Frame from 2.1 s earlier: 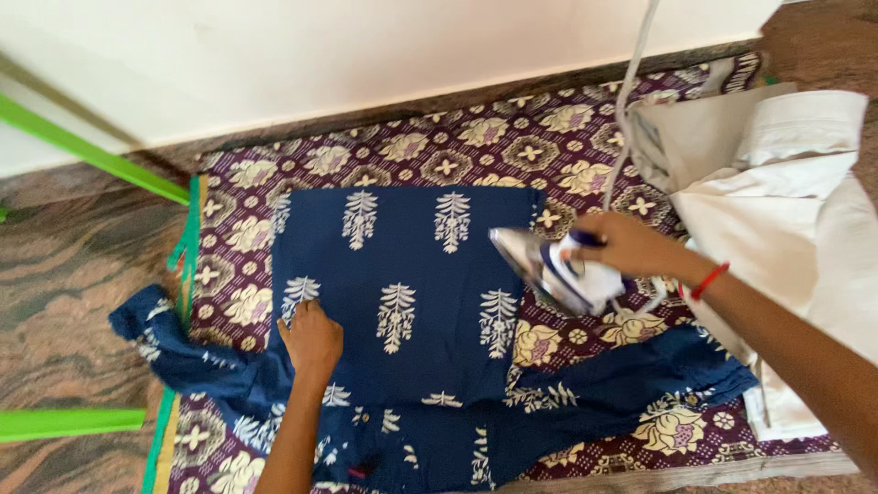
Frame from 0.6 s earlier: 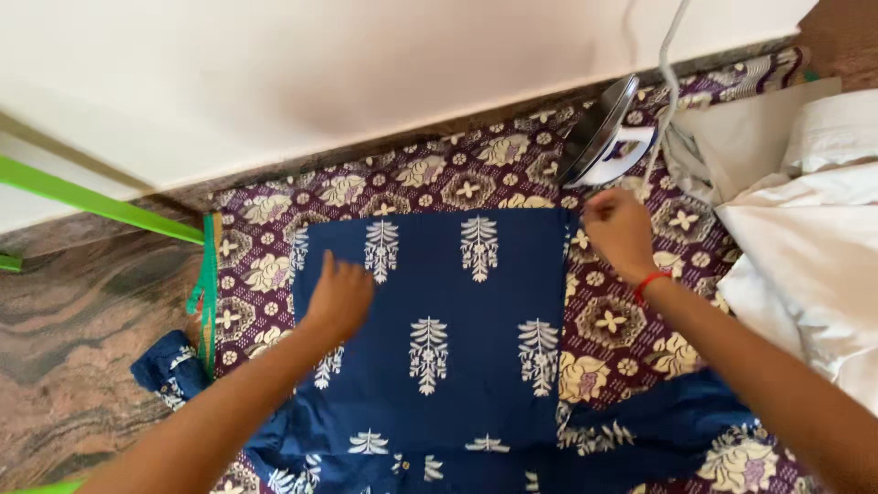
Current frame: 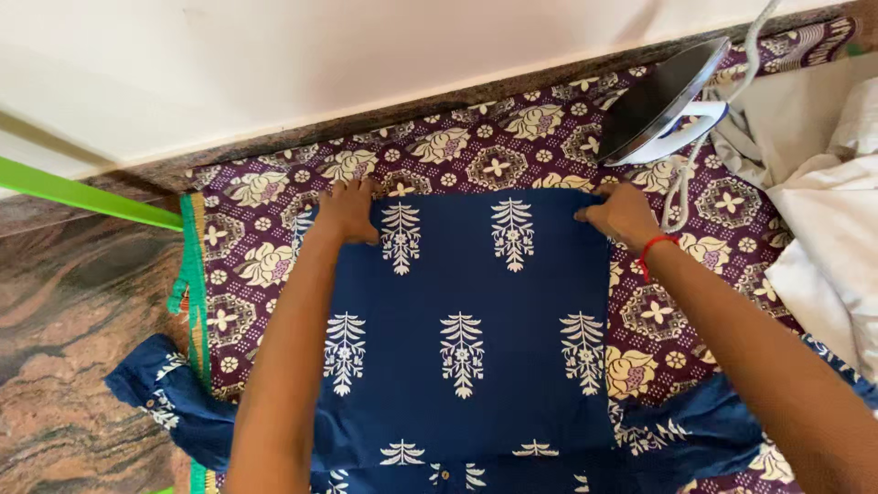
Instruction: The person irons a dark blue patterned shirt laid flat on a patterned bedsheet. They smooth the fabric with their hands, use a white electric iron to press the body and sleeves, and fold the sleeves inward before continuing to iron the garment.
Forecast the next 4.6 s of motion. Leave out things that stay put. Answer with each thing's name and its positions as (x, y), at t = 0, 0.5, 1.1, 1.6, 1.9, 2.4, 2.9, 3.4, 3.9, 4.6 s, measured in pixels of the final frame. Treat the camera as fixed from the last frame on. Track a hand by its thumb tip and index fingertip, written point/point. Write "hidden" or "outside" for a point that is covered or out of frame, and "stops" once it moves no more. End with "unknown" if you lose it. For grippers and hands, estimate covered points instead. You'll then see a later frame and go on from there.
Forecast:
dark blue shirt with white floral print: (462, 368) (475, 363) (453, 436) (384, 263) (337, 95) (297, 459) (452, 281) (446, 291) (439, 302) (433, 291)
left hand: (372, 242)/(371, 185) (345, 222)/(336, 196) (106, 113)/(120, 79) outside outside outside (257, 478)/(274, 441) outside/(268, 468) (228, 361)/(220, 337) (105, 226)/(82, 219)
right hand: (577, 216)/(596, 195) (637, 223)/(646, 194) (789, 92)/(802, 44) outside outside (834, 367)/(852, 306) outside/(590, 484) outside (606, 287)/(643, 262) (684, 264)/(707, 252)

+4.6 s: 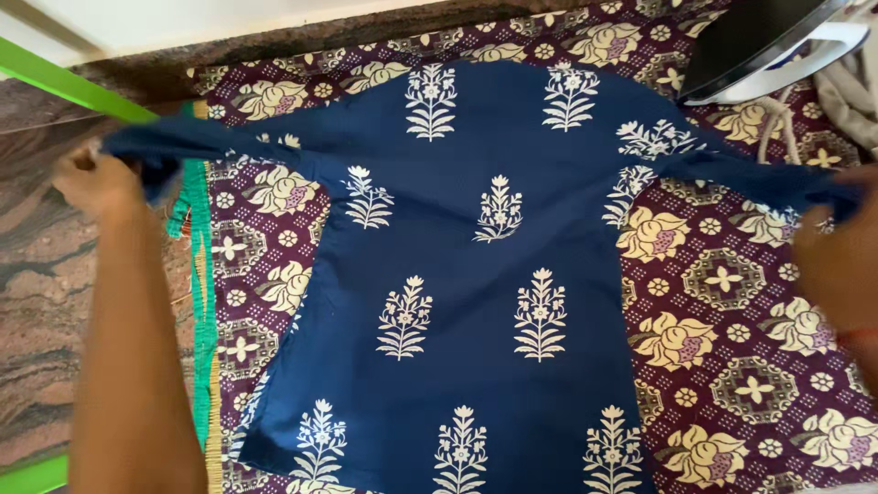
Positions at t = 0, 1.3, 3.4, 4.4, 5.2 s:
white and blue electric iron: (768, 48) (768, 48) (768, 48) (768, 48) (756, 27)
dark blue shirt with white floral print: (487, 254) (485, 225) (506, 225) (487, 242) (476, 247)
left hand: (115, 163)/(89, 155) (309, 170)/(294, 169) (294, 400)/(289, 382) (272, 406)/(260, 411) (476, 370)/(463, 337)
right hand: (791, 235)/(823, 221) (624, 237)/(635, 230) unknown

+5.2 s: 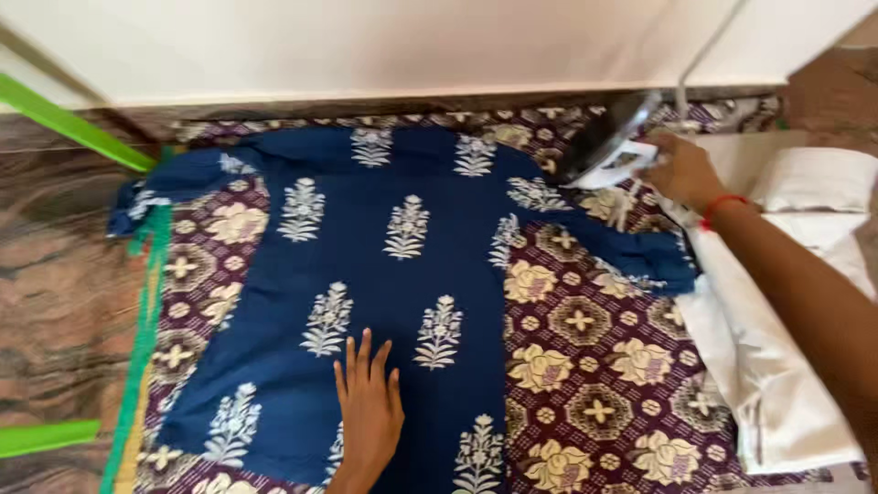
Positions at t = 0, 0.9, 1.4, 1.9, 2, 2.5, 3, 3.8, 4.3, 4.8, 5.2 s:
white and blue electric iron: (610, 144) (595, 116) (426, 398) (311, 382) (302, 374) (343, 391) (348, 280) (365, 253) (367, 302) (292, 300) (282, 294)
left hand: (392, 374)/(385, 346) (365, 371)/(365, 341) (238, 390)/(193, 377) (202, 394)/(191, 391) (198, 397)/(190, 392) (196, 408)/(199, 393) (179, 424)/(182, 406) (203, 402)/(196, 396) (233, 383)/(217, 383) (223, 393)/(214, 389) (220, 399)/(215, 397)
right hand: (639, 171)/(651, 143) (608, 108)/(616, 69) (402, 398)/(420, 372) (276, 415)/(276, 391) (263, 416)/(259, 389) (309, 423)/(309, 396) (303, 281)/(320, 266) (329, 242)/(347, 225) (337, 325)/(345, 305) (267, 334)/(260, 312) (250, 327)/(246, 304)

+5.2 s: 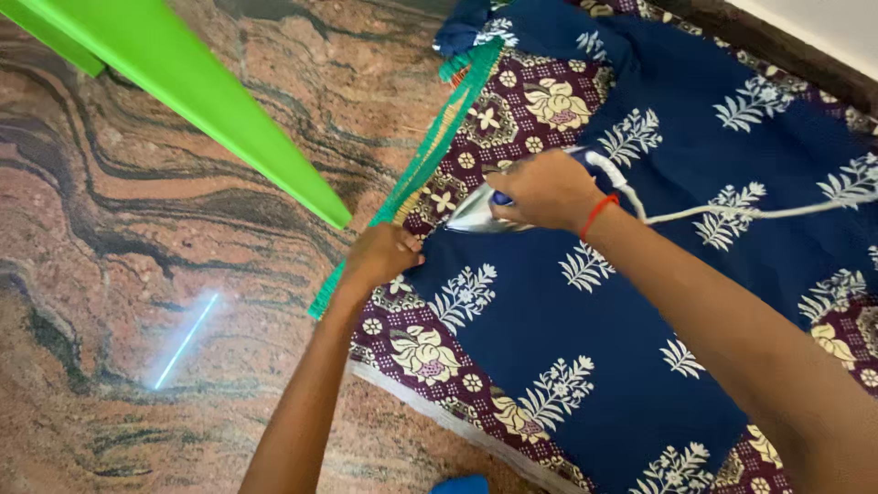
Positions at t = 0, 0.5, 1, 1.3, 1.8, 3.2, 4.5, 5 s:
white and blue electric iron: (521, 193) (552, 215) (518, 215) (546, 214) (498, 240) (503, 240) (590, 234) (609, 233)
left hand: (420, 257)/(414, 251) (458, 222)/(443, 225) (409, 259)/(413, 241) (399, 263)/(396, 246) (429, 243)/(422, 216) (391, 262)/(385, 250) (509, 408)/(529, 385) (511, 419)/(523, 400)
right hand: (496, 215)/(501, 189) (527, 243)/(536, 214) (492, 233)/(504, 213) (519, 233)/(529, 208) (476, 273)/(475, 237) (477, 264)/(484, 239) (564, 229)/(585, 214) (583, 222)/(602, 210)

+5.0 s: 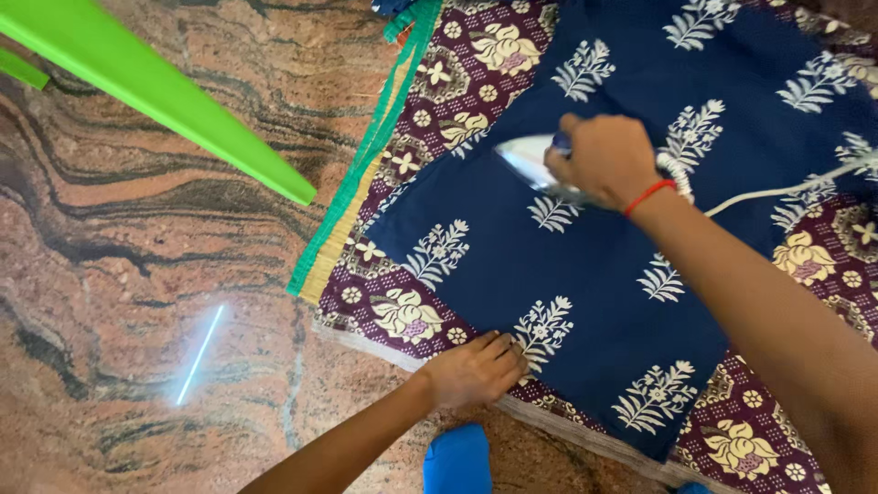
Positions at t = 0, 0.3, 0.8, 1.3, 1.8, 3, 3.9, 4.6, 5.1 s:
white and blue electric iron: (573, 167) (526, 261) (504, 248) (664, 179) (621, 299) (678, 318) (674, 341) (671, 355) (665, 401)
left hand: (506, 369)/(515, 349) (403, 213)/(375, 205) (387, 207)/(375, 214) (394, 206)/(378, 210) (393, 204)/(375, 209) (662, 472)/(687, 450) (662, 483)/(667, 457) outside/(696, 484) (474, 280)/(458, 247)
right hand: (545, 161)/(564, 145) (502, 259)/(516, 230) (479, 251)/(500, 223) (638, 165)/(662, 157) (590, 301)/(611, 281) (648, 316)/(669, 299) (638, 342)/(661, 324) (641, 354)/(659, 335) (636, 403)/(654, 390)

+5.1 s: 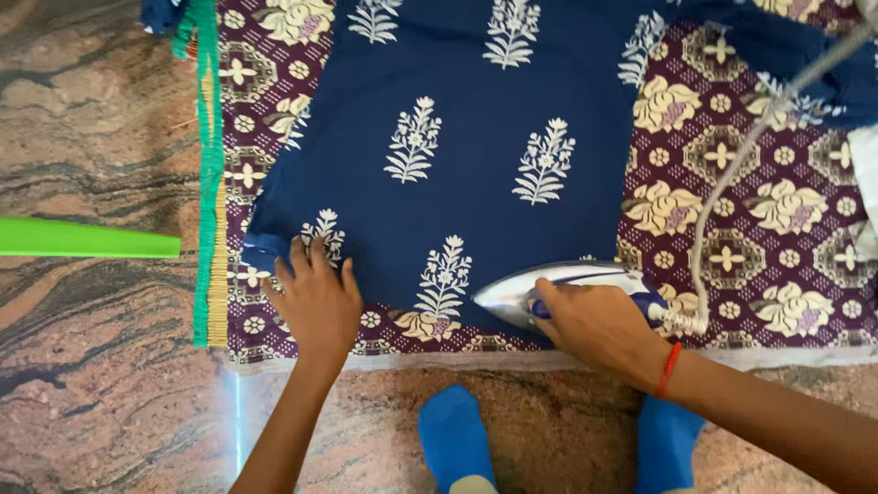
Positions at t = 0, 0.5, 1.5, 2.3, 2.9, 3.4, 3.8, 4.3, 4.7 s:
white and blue electric iron: (560, 296) (495, 305) (345, 267) (605, 341) (395, 184) (370, 187) (420, 60) (439, 122) (523, 155)
left hand: (346, 262)/(317, 238) (288, 270)/(250, 249) (232, 265)/(227, 257) (240, 245)/(232, 242) (243, 254)/(233, 253) (246, 236)/(236, 251) (246, 236)/(239, 253) (247, 234)/(239, 249) (288, 214)/(271, 187)
right hand: (534, 310)/(548, 289) (478, 334)/(487, 313) (335, 303)/(324, 277) (594, 378)/(584, 343) (381, 221)/(389, 190) (352, 203)/(362, 166) (387, 43)/(405, 26) (426, 140)/(430, 113) (495, 177)/(514, 146)

